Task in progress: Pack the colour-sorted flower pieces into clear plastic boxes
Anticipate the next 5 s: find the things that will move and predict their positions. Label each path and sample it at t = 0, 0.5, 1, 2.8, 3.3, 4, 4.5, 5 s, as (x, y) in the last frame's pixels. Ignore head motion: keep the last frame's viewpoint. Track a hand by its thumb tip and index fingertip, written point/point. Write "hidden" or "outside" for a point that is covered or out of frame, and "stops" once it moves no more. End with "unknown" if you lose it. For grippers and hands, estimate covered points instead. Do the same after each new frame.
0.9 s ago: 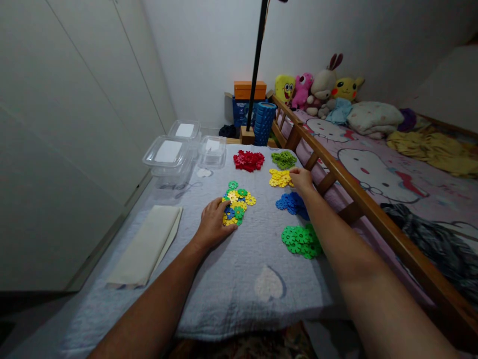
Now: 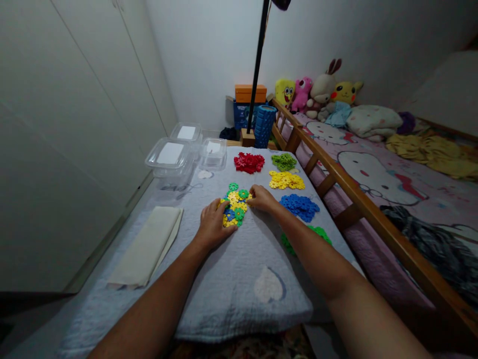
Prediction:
yellow flower piece: (249, 199) (267, 192) (292, 195) hidden hidden hidden hidden hidden
right hand: (249, 202)/(249, 196) (270, 194)/(271, 192) (295, 194)/(295, 192) unknown

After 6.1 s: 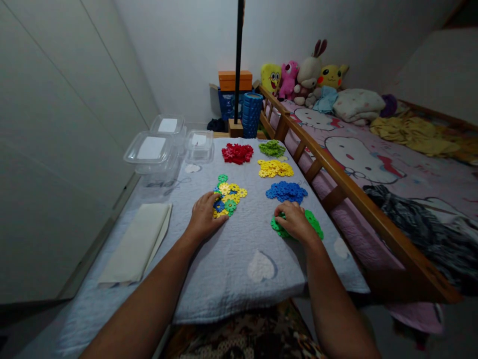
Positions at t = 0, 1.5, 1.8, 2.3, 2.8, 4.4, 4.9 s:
yellow flower piece: (243, 192) (269, 174) (284, 169) (282, 171) hidden hidden hidden
left hand: (225, 216)/(221, 197) (222, 215)/(217, 200) (222, 215)/(219, 200) (221, 215)/(218, 200) (220, 216)/(219, 199) (215, 215)/(211, 201) (215, 213)/(213, 199)
right hand: (278, 218)/(275, 218) (272, 177)/(270, 175) (283, 168)/(286, 165) (278, 160)/(280, 162) (278, 167)/(277, 164) stops

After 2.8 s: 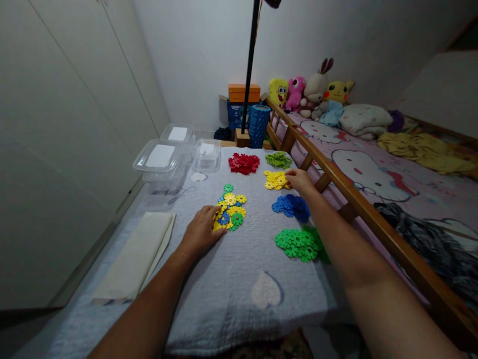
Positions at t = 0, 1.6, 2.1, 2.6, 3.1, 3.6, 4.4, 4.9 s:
yellow flower piece: hidden (241, 212) (241, 212) (241, 212) (241, 212) (242, 212) (291, 176) hidden
left hand: (224, 228)/(224, 211) (219, 227)/(216, 212) (219, 225)/(218, 210) (218, 225)/(217, 209) (217, 223)/(214, 207) (219, 223)/(216, 208) (223, 223)/(220, 208) (222, 222)/(216, 204)
right hand: (286, 179)/(284, 176) (283, 176)/(285, 175) (283, 178)/(281, 175) (245, 214)/(241, 210) (246, 215)/(245, 212) (243, 215)/(244, 209) (289, 175)/(292, 171) unknown

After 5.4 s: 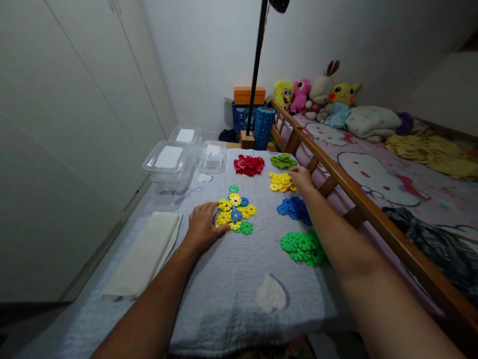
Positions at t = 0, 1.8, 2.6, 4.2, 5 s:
yellow flower piece: (252, 209) (294, 182) hidden hidden hidden

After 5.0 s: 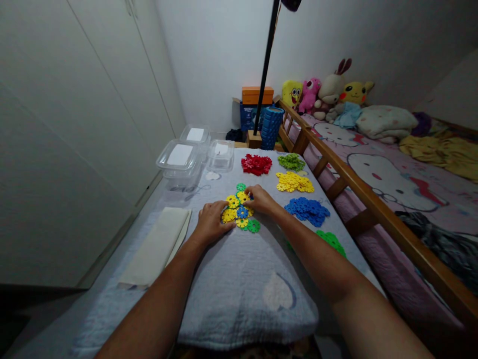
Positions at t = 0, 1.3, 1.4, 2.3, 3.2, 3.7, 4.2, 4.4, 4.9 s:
yellow flower piece: (243, 197) (296, 184) (300, 183) hidden hidden hidden hidden hidden hidden
green flower piece: (253, 226) (253, 226) (253, 226) (254, 225) (257, 224) (295, 214) (324, 238) stops
green flower piece: (240, 186) (240, 186) (240, 186) (240, 186) (248, 189) (250, 193) (253, 201) stops
left hand: (233, 223)/(230, 205) (233, 223)/(231, 206) (233, 224)/(231, 206) (234, 212)/(230, 201) (249, 197)/(248, 189) (253, 208)/(256, 202) (257, 203)/(255, 194) (258, 205)/(258, 203) (236, 211)/(230, 198)

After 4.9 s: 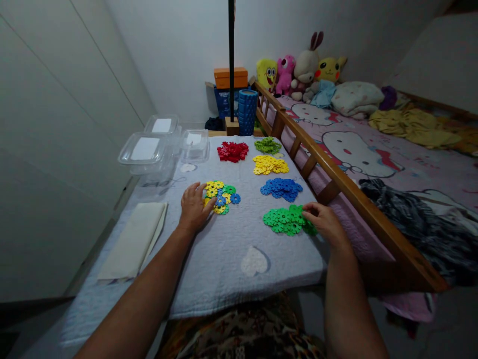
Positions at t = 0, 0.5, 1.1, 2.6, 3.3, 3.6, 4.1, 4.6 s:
blue flower piece: (235, 198) (236, 198) (258, 189) hidden hidden hidden hidden hidden
blue flower piece: (220, 201) (220, 201) (220, 201) (220, 201) (264, 187) (274, 185) (272, 186) hidden
left hand: (213, 198)/(207, 187) (208, 195)/(206, 186) (211, 197)/(207, 187) (204, 198)/(207, 189) (211, 200)/(208, 191) (211, 201)/(209, 191) (217, 212)/(211, 190) (218, 213)/(211, 189)
right hand: (302, 213)/(302, 212) (239, 203)/(237, 198) (262, 188)/(260, 189) (219, 206)/(220, 199) (266, 184)/(265, 181) (277, 185)/(275, 183) (271, 183)/(268, 182) (223, 208)/(218, 198)

